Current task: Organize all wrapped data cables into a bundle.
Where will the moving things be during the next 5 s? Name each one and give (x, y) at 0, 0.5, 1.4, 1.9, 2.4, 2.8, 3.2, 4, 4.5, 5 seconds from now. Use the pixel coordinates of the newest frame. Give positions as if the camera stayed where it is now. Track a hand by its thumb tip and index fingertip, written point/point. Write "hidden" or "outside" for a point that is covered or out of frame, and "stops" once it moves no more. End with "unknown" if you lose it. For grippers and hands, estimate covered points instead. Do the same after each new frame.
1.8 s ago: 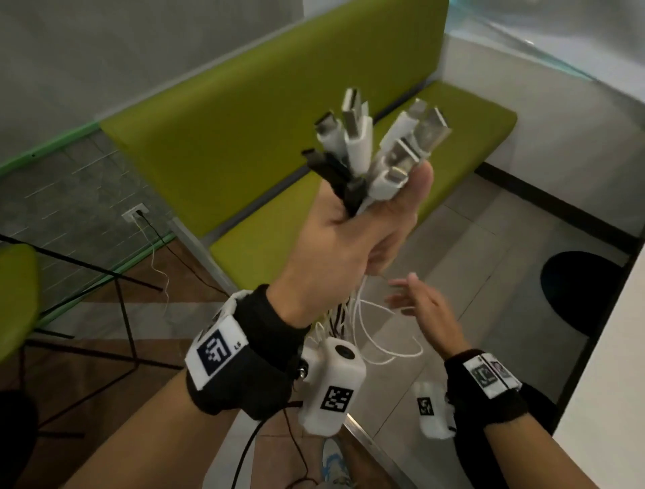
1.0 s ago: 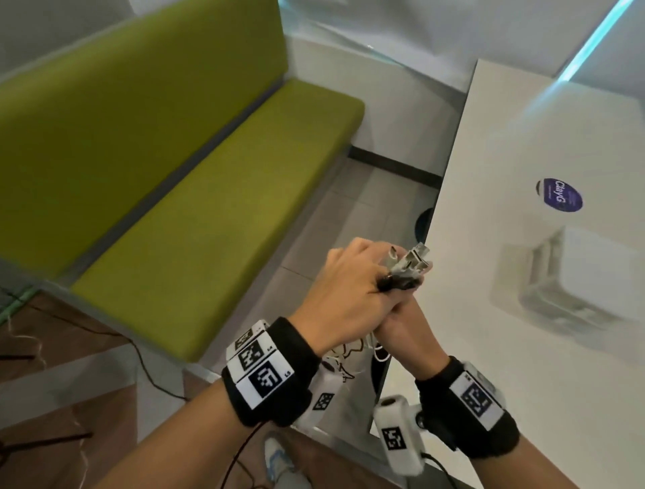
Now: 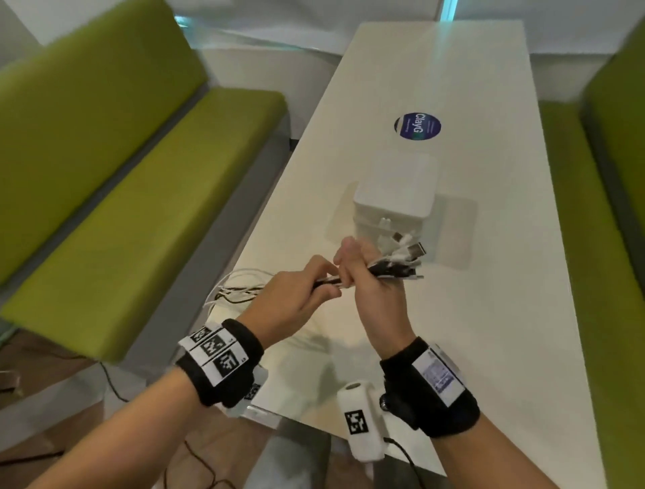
bundle of black and white data cables: (383, 268) (431, 295) (417, 322) (394, 333) (383, 336) (366, 323) (362, 325) (375, 331) (401, 291) (423, 303)
left hand: (344, 287)/(336, 277) (376, 318)/(353, 323) (423, 348)/(435, 296) (389, 337)/(362, 323) (366, 316)/(348, 333) (350, 310)/(351, 323) (353, 315)/(342, 337) (355, 318)/(345, 327) (351, 299)/(329, 317) (392, 315)/(387, 343)
right hand: (349, 238)/(348, 278) (380, 253)/(395, 313) (489, 252)/(489, 319) (398, 269)/(425, 314) (381, 286)/(396, 328) (332, 332)/(365, 356) (351, 331)/(349, 332) (349, 339)/(354, 354) (387, 299)/(394, 313) (382, 289)/(389, 307)

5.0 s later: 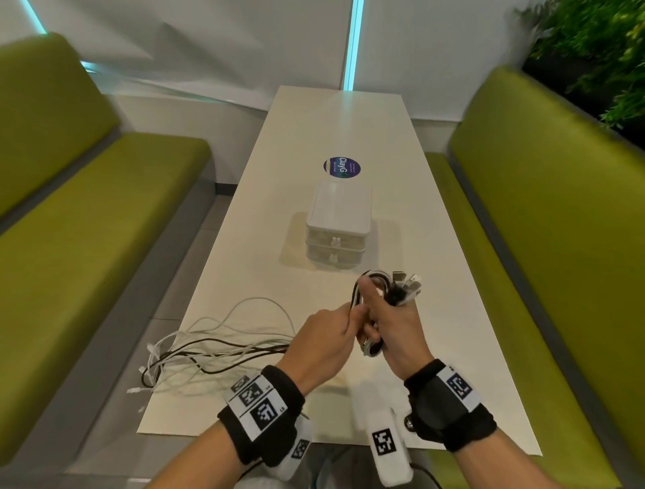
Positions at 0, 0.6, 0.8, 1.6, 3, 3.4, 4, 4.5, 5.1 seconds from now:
bundle of black and white data cables: (388, 289) (387, 289) (370, 333) (337, 302) (344, 325) (354, 318) (350, 332) (356, 317) (356, 319)
left hand: (366, 304)/(362, 333) (375, 337)/(345, 345) (368, 353)/(324, 360) (350, 368)/(329, 350) (319, 341)/(298, 331) (272, 319)/(258, 319) (191, 331)/(192, 305) (314, 325)/(314, 327) (249, 298)/(259, 294)
right hand: (356, 282)/(363, 298) (361, 275)/(371, 299) (361, 270)/(369, 300) (311, 307)/(327, 323) (335, 341)/(351, 339) (348, 333)/(364, 331) (352, 347)/(370, 343) (349, 332)/(363, 328) (354, 333)/(363, 328)

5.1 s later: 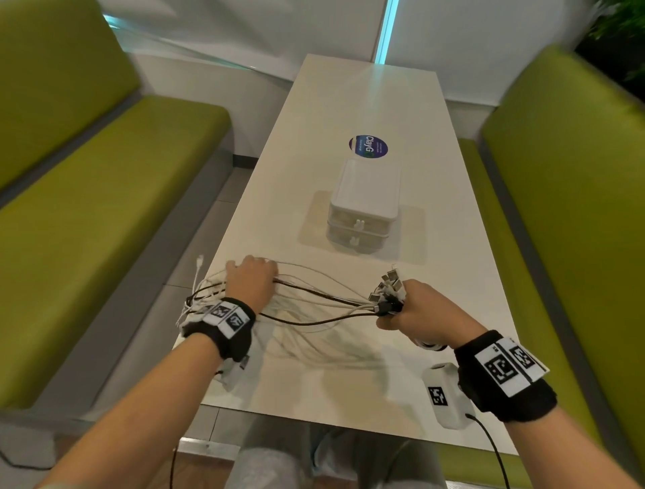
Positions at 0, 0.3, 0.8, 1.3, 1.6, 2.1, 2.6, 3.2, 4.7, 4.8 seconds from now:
bundle of black and white data cables: (376, 307) (371, 310) (378, 307) (375, 305) (381, 305) (386, 282) (366, 283) (383, 278) (385, 302) (397, 304)
left hand: (266, 275)/(276, 271) (271, 286)/(272, 273) (242, 291)/(222, 259) (301, 277)/(299, 262) (371, 332)/(390, 271) (340, 277)/(320, 299) (339, 271)/(342, 300) (362, 259)/(375, 277) (325, 318)/(291, 324) (315, 309)/(287, 312)
right hand: (374, 321)/(385, 317) (373, 324)/(383, 315) (382, 324)/(394, 314) (384, 315)/(385, 317) (383, 318)/(383, 322) (358, 284)/(373, 300) (343, 271)/(340, 290) (364, 249)/(352, 276) (388, 247)/(391, 273) (396, 250)/(401, 274)

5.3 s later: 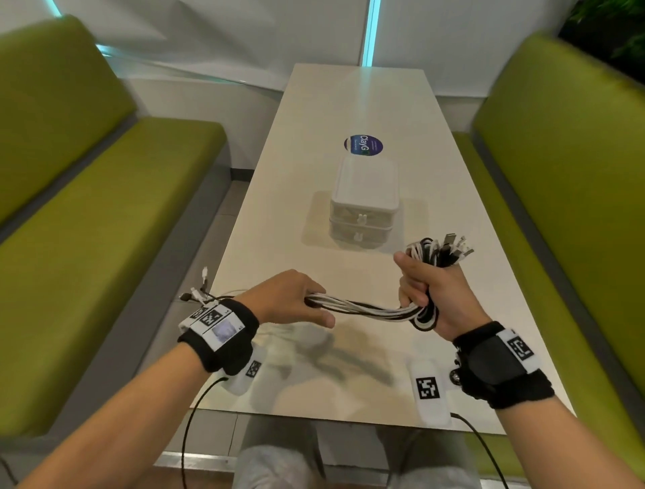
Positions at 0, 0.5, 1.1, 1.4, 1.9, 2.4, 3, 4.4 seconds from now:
bundle of black and white data cables: (421, 305) (412, 283) (404, 306) (405, 271) (365, 288) (367, 296) (371, 292) (369, 279)
left hand: (333, 321)/(306, 312) (398, 324)/(379, 320) (370, 321)/(351, 328) (340, 318)/(316, 326) (343, 295)/(332, 308) (343, 295)/(337, 304) (364, 299)/(350, 298) (323, 295)/(297, 294)
right hand: (395, 257)/(417, 271) (387, 256)/(389, 248) (380, 248)/(406, 280) (370, 281)/(406, 293) (330, 320)/(352, 302) (334, 309)/(348, 300) (342, 325)/(336, 283) (357, 289)/(352, 284)

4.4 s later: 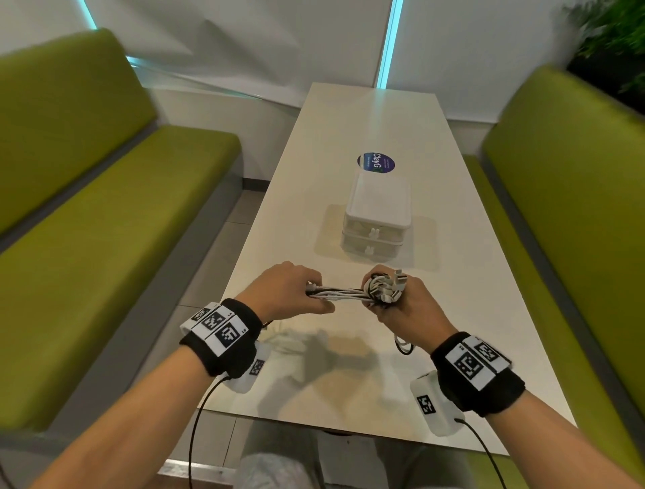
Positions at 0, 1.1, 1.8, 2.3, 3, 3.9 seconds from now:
bundle of black and white data cables: (382, 291) (375, 285) (389, 286) (393, 282) (385, 277) (381, 287)
left hand: (336, 304)/(311, 302) (355, 255)/(373, 259) (363, 264)/(371, 263) (372, 269)/(380, 232) (366, 242)/(379, 275) (370, 246)/(396, 256)
right hand: (369, 300)/(366, 294) (348, 291)/(363, 260) (360, 302)/(373, 262) (375, 290)/(373, 279) (356, 272)/(363, 261) (359, 297)/(372, 259)

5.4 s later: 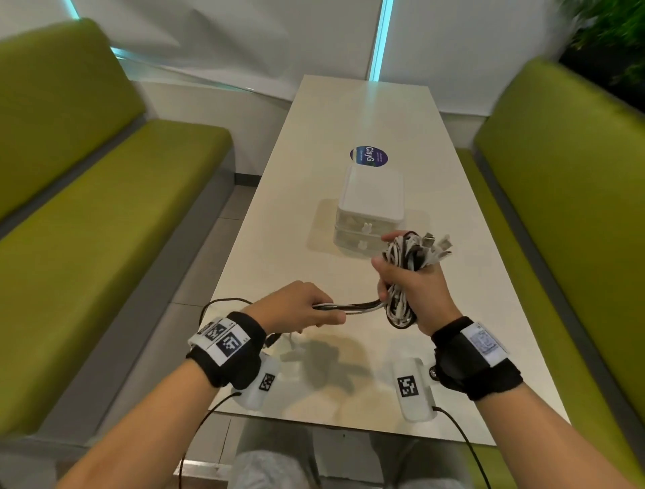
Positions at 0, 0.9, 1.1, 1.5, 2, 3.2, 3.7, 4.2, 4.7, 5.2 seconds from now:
bundle of black and white data cables: (401, 280) (369, 289) (369, 295) (371, 304) (380, 295) (374, 293) (380, 295) (383, 301) (391, 291) (383, 290)
left hand: (348, 314)/(320, 324) (339, 293)/(333, 304) (343, 295)/(329, 302) (357, 316)/(348, 294) (353, 298)/(357, 285) (343, 281)/(346, 291) (353, 274)/(358, 291) (362, 283)/(351, 310) (347, 326)/(324, 359) (356, 275)/(369, 287)
right hand: (376, 258)/(384, 242) (341, 302)/(351, 267) (343, 307)/(345, 267) (345, 327)/(331, 292) (362, 318)/(350, 283) (347, 307)/(354, 293) (355, 308)/(364, 274) (356, 313)/(360, 307) (371, 300)/(380, 296) (357, 293)/(358, 278)

